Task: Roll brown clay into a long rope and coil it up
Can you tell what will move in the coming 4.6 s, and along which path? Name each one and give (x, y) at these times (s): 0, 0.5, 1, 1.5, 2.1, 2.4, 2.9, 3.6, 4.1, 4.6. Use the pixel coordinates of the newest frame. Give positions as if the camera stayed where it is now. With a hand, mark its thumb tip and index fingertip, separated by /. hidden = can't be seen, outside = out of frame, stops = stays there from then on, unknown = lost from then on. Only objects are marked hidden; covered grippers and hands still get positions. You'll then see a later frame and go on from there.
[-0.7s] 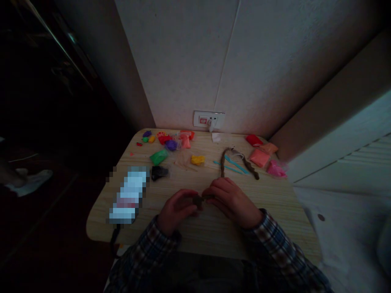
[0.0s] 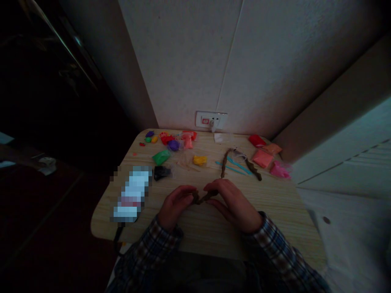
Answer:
brown clay rope: (224, 167) (225, 167) (225, 167) (222, 166) (215, 163) (217, 163) (218, 161) (215, 163) (217, 157) (237, 156)
left hand: (194, 196)/(194, 190) (198, 198)/(202, 193) (200, 201)/(200, 193) (194, 201)/(190, 199) (183, 196)/(184, 199) (184, 195)/(184, 198) (183, 193)/(183, 196) (185, 195)/(184, 197) (188, 199)/(183, 195) (189, 195)/(181, 188)
right hand: (207, 199)/(204, 193) (206, 197)/(205, 197) (209, 194)/(205, 191) (200, 198)/(194, 189) (238, 149)/(245, 137) (246, 141)/(246, 135) (232, 152)/(232, 145) (230, 154)/(224, 150) (234, 142)/(232, 143) (284, 130)/(277, 127)

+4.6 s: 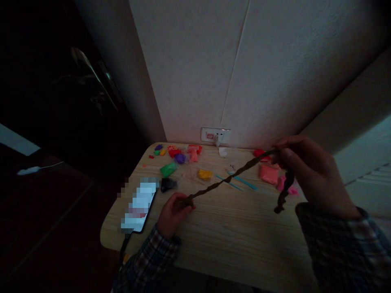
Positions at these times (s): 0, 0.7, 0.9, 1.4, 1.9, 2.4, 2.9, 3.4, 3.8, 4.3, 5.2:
brown clay rope: (239, 172) (220, 192) (205, 197) (203, 203) (204, 204) (203, 211) (203, 209) (204, 209) (202, 209) (202, 203) (199, 203)
left hand: (194, 208)/(187, 200) (200, 209)/(188, 203) (201, 211)/(191, 204) (200, 208)/(197, 204) (201, 211)/(196, 208) (206, 224)/(202, 222) (205, 217)/(202, 213) (206, 219)/(207, 209) (206, 217)/(203, 212) (207, 219)/(204, 214) (195, 215)/(196, 214)
right hand: (280, 150)/(275, 147) (236, 191)/(228, 184) (217, 201)/(208, 191) (207, 207)/(206, 207) (209, 209)/(203, 199) (204, 212)/(203, 212) (205, 207)/(204, 208) (208, 207)/(204, 207) (205, 210)/(202, 210) (208, 202)/(206, 202) (202, 202)/(199, 199)

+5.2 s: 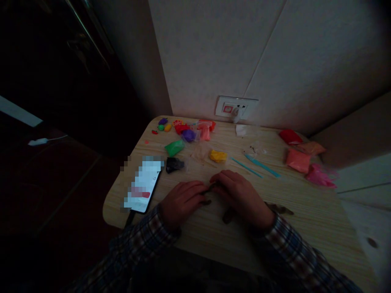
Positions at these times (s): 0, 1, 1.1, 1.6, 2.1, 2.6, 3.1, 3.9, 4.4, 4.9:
brown clay rope: (211, 188) (209, 187) (209, 186) (216, 186) (223, 181) (259, 193) (284, 204) (290, 210) (292, 200) (295, 198)
left hand: (206, 202)/(206, 200) (209, 200)/(207, 200) (209, 200)/(207, 199) (211, 204)/(208, 198) (212, 206)/(210, 198) (213, 204)/(211, 197) (212, 202)/(212, 198) (308, 227)/(285, 205) (314, 209)/(303, 208) (307, 206)/(298, 209)
right hand: (213, 187)/(209, 184) (215, 189)/(217, 190) (214, 188)/(216, 190) (226, 195)/(223, 192) (234, 209)/(228, 191) (323, 214)/(304, 202) (355, 182)/(329, 180) (317, 177)/(296, 178) (321, 208)/(299, 188) (330, 188)/(320, 190)

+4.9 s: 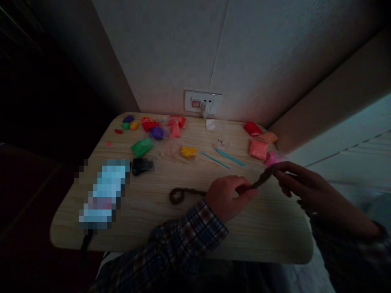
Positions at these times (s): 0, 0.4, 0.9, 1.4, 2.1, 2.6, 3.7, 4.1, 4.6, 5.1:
brown clay rope: (252, 186) (239, 174) (193, 192) (188, 189) (187, 189) (188, 191) (190, 196) (190, 197) (191, 199) (189, 202)
left hand: (260, 192)/(254, 196) (243, 181)/(240, 183) (174, 206)/(177, 198) (174, 204)/(180, 199) (177, 207)/(187, 206) (183, 213)/(184, 206) (188, 199)/(190, 194) (186, 201)/(190, 194) (186, 203)/(189, 198) (186, 205)/(195, 198)
right hand: (275, 173)/(270, 175) (252, 152)/(250, 150) (240, 161)/(239, 148) (206, 188)/(206, 191) (203, 184)/(202, 185) (202, 192)/(204, 197) (202, 197)/(201, 193) (207, 201)/(204, 199) (203, 207)/(207, 207) (200, 208)/(205, 210)

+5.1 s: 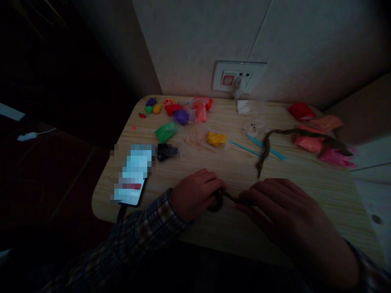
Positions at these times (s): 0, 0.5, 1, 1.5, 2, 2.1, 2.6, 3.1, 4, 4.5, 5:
brown clay rope: (221, 195) (221, 198) (221, 198) (223, 198) (222, 199) (222, 199) (223, 203) (221, 201) (224, 206) (225, 206) (227, 209)
left hand: (215, 196)/(225, 190) (214, 192)/(220, 193) (217, 192)/(221, 193) (220, 194)/(225, 192) (215, 196)/(218, 194) (213, 197)/(218, 193) (216, 199)/(219, 198) (217, 203)/(223, 191) (216, 202)/(218, 202) (219, 204)/(223, 202) (221, 206)/(222, 203)
right hand: (240, 204)/(242, 206) (238, 208)/(242, 212) (238, 207)/(244, 213) (236, 207)/(246, 215) (234, 204)/(241, 210) (233, 204)/(241, 210) (231, 208)/(241, 215) (232, 205)/(243, 215) (230, 211)/(237, 214) (236, 208)/(232, 210) (233, 209)/(236, 215)

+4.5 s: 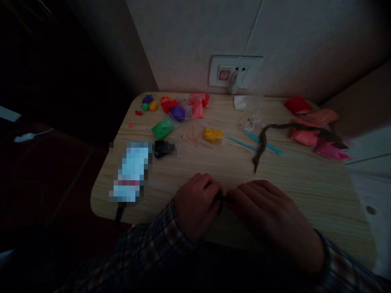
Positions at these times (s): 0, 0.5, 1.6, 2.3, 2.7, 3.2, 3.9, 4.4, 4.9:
brown clay rope: (222, 200) (223, 203) (228, 205) (229, 206) (231, 205) (232, 208) (233, 209) (236, 212) (232, 216)
left hand: (216, 199)/(220, 196) (218, 201)/(219, 197) (221, 202)/(223, 202) (223, 204)/(226, 201) (223, 203)/(227, 199) (224, 206)/(228, 201) (226, 203)/(230, 193) (226, 206)/(230, 201) (234, 227)/(240, 199)
right hand: (231, 201)/(228, 204) (229, 203)/(232, 208) (232, 204)/(235, 211) (238, 203)/(235, 213) (244, 203)/(235, 208) (244, 207)/(239, 216) (242, 208)/(239, 217) (243, 208)/(242, 219) (243, 209)/(238, 210)

